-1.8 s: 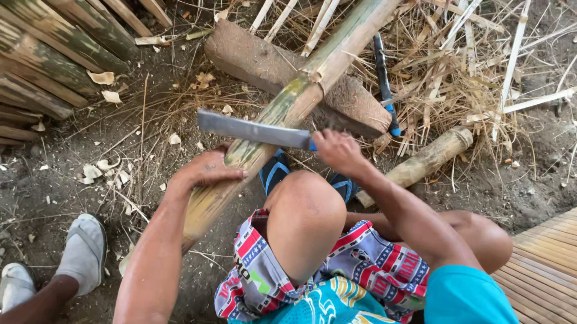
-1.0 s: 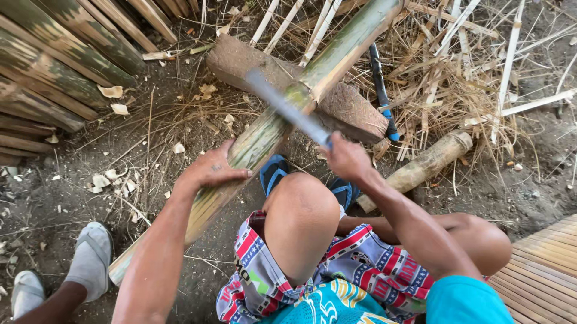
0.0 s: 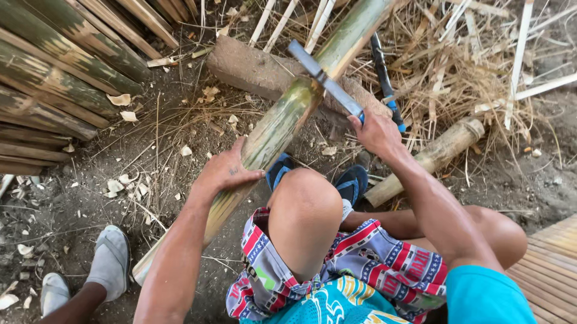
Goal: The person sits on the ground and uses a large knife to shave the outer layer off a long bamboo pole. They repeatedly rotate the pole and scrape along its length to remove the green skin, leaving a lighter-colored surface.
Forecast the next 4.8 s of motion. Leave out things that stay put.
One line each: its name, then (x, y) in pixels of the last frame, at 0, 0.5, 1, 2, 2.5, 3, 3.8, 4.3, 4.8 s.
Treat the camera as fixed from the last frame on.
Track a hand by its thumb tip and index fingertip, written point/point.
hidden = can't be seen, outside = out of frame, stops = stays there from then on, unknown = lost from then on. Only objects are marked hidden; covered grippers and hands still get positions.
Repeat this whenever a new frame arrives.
long green bamboo pole: (282, 120) (285, 118) (274, 130) (283, 115) (278, 120) (282, 118) (287, 114) (272, 125) (276, 117)
large knife with blue handle: (331, 86) (339, 85) (308, 118) (335, 84) (310, 95) (342, 78) (360, 61) (288, 103) (321, 84)
right hand: (347, 119)/(361, 121) (362, 121)/(372, 127) (342, 139)/(356, 131) (357, 119)/(367, 116) (329, 132)/(346, 128) (360, 108)/(370, 114) (372, 107)/(387, 105) (320, 140)/(335, 131) (353, 112)/(364, 108)

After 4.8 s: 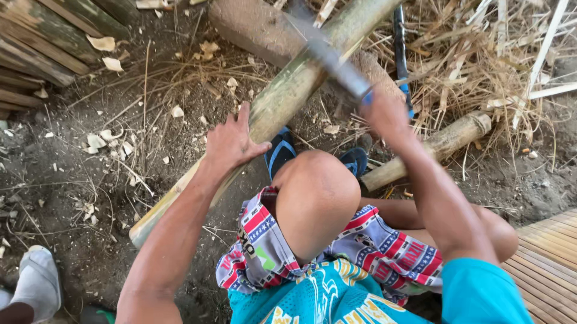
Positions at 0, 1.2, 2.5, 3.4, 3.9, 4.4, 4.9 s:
long green bamboo pole: (284, 95) (289, 91) (284, 93) (277, 112) (273, 116) (296, 98) (289, 106)
large knife with blue handle: (335, 65) (344, 37) (355, 44) (287, 79) (278, 92) (270, 118) (314, 59)
left hand: (271, 154)/(244, 107) (268, 149)/(243, 103) (255, 152)/(238, 117) (264, 159)/(241, 116) (264, 159)/(243, 119) (273, 166)/(248, 121) (272, 169)/(246, 122)
right hand: (365, 100)/(377, 96) (362, 86)/(374, 78) (375, 90)/(389, 83) (339, 107)/(346, 94) (334, 112)/(340, 100) (329, 137)/(330, 124) (359, 98)/(366, 87)

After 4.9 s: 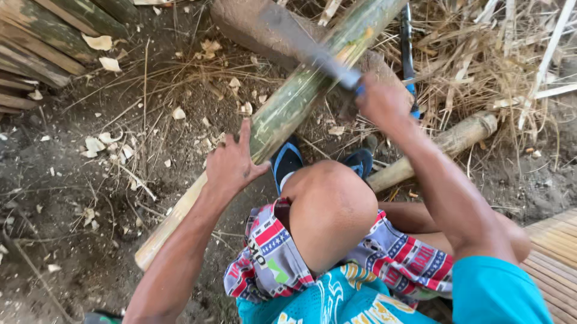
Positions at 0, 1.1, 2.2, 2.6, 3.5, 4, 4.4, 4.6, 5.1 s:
long green bamboo pole: (290, 103) (282, 102) (278, 104) (274, 111) (287, 97) (284, 106) (289, 101) (292, 100) (303, 89)
large knife with blue handle: (317, 54) (291, 65) (289, 69) (276, 90) (394, 34) (285, 69) (298, 59) (315, 50) (270, 106)
left hand: (273, 168)/(246, 120) (264, 158)/(239, 111) (264, 154)/(242, 108) (262, 151)/(242, 106) (266, 147)/(239, 113) (273, 152)/(252, 107) (276, 149)/(255, 101) (275, 152)/(253, 102) (273, 148)/(253, 115)
right hand: (362, 96)/(370, 84) (331, 107)/(338, 95) (347, 95)/(352, 89) (337, 101)/(343, 93) (393, 82)/(405, 69) (336, 115)/(340, 107) (341, 105)/(347, 97) (361, 90)/(370, 82) (331, 119)/(333, 111)

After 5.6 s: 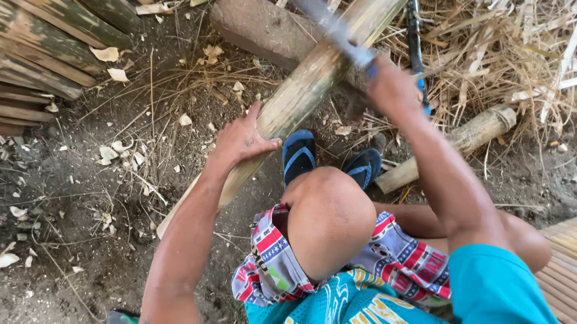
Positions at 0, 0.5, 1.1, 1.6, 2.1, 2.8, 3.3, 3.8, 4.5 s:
long green bamboo pole: (298, 95) (285, 106) (298, 96) (297, 95) (303, 102) (296, 109) (303, 107) (312, 97) (276, 109)
large knife with blue handle: (337, 32) (285, 82) (380, 19) (329, 33) (368, 33) (287, 76) (305, 79) (377, 28) (380, 29)
left hand: (279, 148)/(258, 101) (278, 145)/(260, 102) (279, 144)/(259, 97) (281, 142)/(260, 96) (292, 149)/(272, 101) (287, 153)/(268, 107) (293, 152)/(274, 103) (295, 152)/(277, 101) (332, 98)/(321, 40)
right hand: (379, 77)/(381, 69) (343, 99)/(347, 97) (393, 56)/(397, 47) (366, 80)/(371, 72) (387, 77)/(398, 69) (346, 106)/(349, 95) (359, 106)/(363, 93) (405, 76)/(410, 71) (395, 83)/(409, 75)

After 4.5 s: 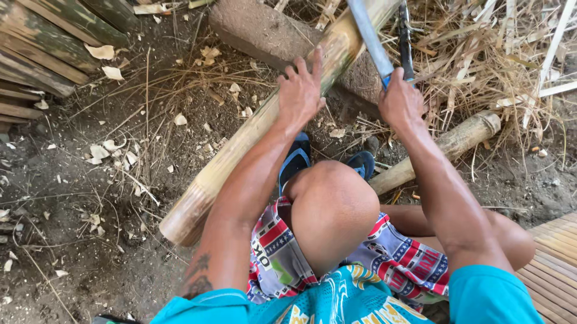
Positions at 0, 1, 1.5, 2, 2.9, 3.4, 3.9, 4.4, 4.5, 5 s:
long green bamboo pole: (269, 115) (287, 106) (284, 127) (279, 121) (279, 115) (276, 115) (275, 121) (279, 112) (280, 112) (272, 130)
large knife with blue handle: (370, 38) (340, 44) (274, 102) (278, 94) (277, 83) (277, 94) (276, 108) (338, 24) (318, 40) (277, 81)
left hand: (324, 104)/(313, 48) (288, 144)/(268, 99) (286, 156)/(255, 120) (280, 156)/(253, 122) (279, 152)/(250, 116) (276, 148)/(249, 113) (277, 149)/(249, 115) (283, 144)/(252, 111) (282, 137)/(256, 109) (282, 156)/(254, 112)
right hand: (385, 90)/(398, 82) (371, 98)/(383, 89) (328, 120)/(332, 110) (336, 112)/(335, 97) (338, 102)/(338, 98) (340, 102)/(337, 95) (336, 109)/(328, 99) (366, 80)/(376, 68) (358, 85)/(366, 73) (309, 102)/(319, 75)

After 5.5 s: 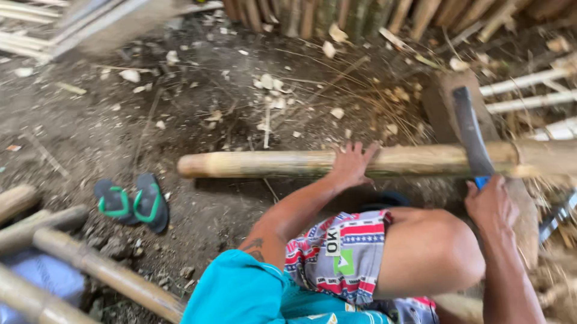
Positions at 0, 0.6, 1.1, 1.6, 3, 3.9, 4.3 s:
long green bamboo pole: (388, 161) (405, 170) (416, 166) (415, 167) (417, 162) stops
large knife with blue handle: (472, 140) (405, 155) (508, 137) outside (506, 141) (511, 141) (568, 165)
left hand: (370, 185)/(375, 142) (389, 190)/(391, 146) (393, 189)/(393, 147) (392, 190)/(392, 147) (397, 185)/(395, 145) (394, 179)/(385, 147) (395, 185)/(392, 144)
right hand: (470, 185)/(495, 183) (438, 199)/(457, 190) (490, 193)/(506, 194) (561, 191)/outside (491, 193)/(512, 189) (504, 187)/(514, 186) (540, 200)/(554, 201)

